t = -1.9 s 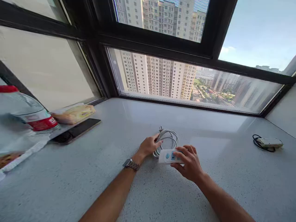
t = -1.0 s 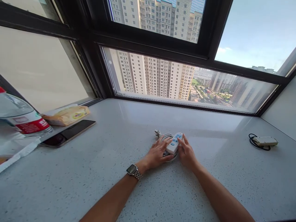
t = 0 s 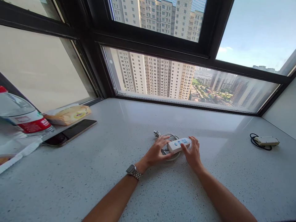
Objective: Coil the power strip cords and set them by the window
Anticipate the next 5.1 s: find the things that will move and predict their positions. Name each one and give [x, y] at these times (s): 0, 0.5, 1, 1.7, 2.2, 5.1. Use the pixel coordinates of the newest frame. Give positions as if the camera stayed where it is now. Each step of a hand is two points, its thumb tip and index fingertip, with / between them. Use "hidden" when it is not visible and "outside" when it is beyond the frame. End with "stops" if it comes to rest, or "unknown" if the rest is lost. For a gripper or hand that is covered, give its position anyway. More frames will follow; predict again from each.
white power strip with blue sockets and white cord: [179, 145] [172, 142] [174, 145] [170, 149] [184, 143] [245, 121]
left hand: [172, 154]/[173, 143] [168, 152]/[173, 137] [171, 148]/[171, 140] [156, 136]/[156, 131] [166, 146]/[164, 140] [174, 153]/[169, 157]
right hand: [182, 144]/[187, 137] [180, 146]/[179, 136] [171, 156]/[174, 144] [168, 164]/[167, 163] [187, 153]/[183, 151] unknown

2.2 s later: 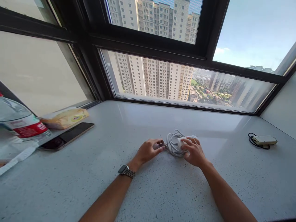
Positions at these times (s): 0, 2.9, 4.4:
white power strip with blue sockets and white cord: [182, 144] [243, 121] [243, 121]
cream power strip with black cord: [264, 141] hidden [270, 153]
left hand: [165, 148]/[163, 142] [173, 154]/[168, 159] [172, 155]/[168, 159]

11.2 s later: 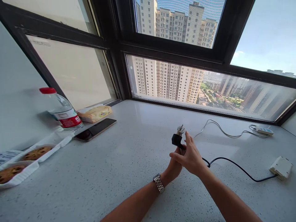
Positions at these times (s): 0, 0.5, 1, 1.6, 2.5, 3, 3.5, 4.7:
white power strip with blue sockets and white cord: [265, 131] [267, 130] [265, 130] [266, 130] [266, 130] [272, 131] [276, 130] [260, 130]
cream power strip with black cord: [281, 167] [270, 166] [268, 165] [287, 163] [292, 164] [295, 163] outside [275, 157]
left hand: [187, 150]/[190, 147] [164, 132]/[163, 136] [135, 124]/[134, 128] [127, 126]/[126, 130] [178, 145]/[175, 143] [222, 136]/[210, 137] [240, 119]/[225, 118] [203, 166]/[194, 169]
right hand: [170, 154]/[184, 130] [167, 169]/[167, 146] [190, 149]/[191, 147] [254, 157]/[259, 166] [216, 153]/[217, 154] [228, 144]/[228, 148] [190, 148]/[189, 164] [212, 127]/[210, 130]

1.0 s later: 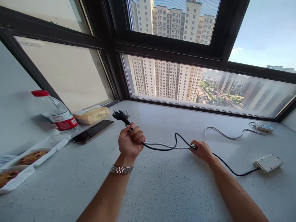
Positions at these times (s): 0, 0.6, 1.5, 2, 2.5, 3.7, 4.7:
white power strip with blue sockets and white cord: [264, 128] [265, 128] [266, 128] [271, 128] [273, 128] [259, 128] [254, 129]
cream power strip with black cord: [268, 163] [287, 160] [292, 161] [295, 161] outside [274, 155] [254, 158]
left hand: [132, 125]/[130, 129] [124, 127]/[123, 131] [177, 145]/[173, 143] [221, 135]/[209, 136] [239, 117]/[223, 116] [202, 166]/[193, 169] [166, 128]/[168, 134]
right hand: [190, 149]/[191, 147] [254, 154]/[259, 163] [215, 152]/[217, 153] [227, 143]/[228, 146] [189, 148]/[188, 164] [210, 126]/[209, 128] [207, 142]/[201, 146]

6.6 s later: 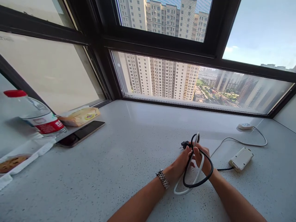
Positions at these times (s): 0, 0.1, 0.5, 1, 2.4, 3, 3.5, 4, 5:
white power strip with blue sockets and white cord: [245, 126] [244, 126] [245, 127] [245, 126] [198, 132] [187, 135] [186, 137] [181, 132] [134, 115]
cream power strip with black cord: [241, 159] [241, 159] [242, 159] [239, 157] [228, 148] [222, 149] [220, 148] [214, 145] [150, 124]
left hand: [188, 146]/[199, 155] [187, 145]/[197, 154] [187, 143]/[191, 144] [173, 137]/[168, 137] [167, 136]/[164, 137] [173, 138]/[169, 137] [183, 125]/[180, 125] [168, 126]/[168, 127] [173, 156]/[173, 155]

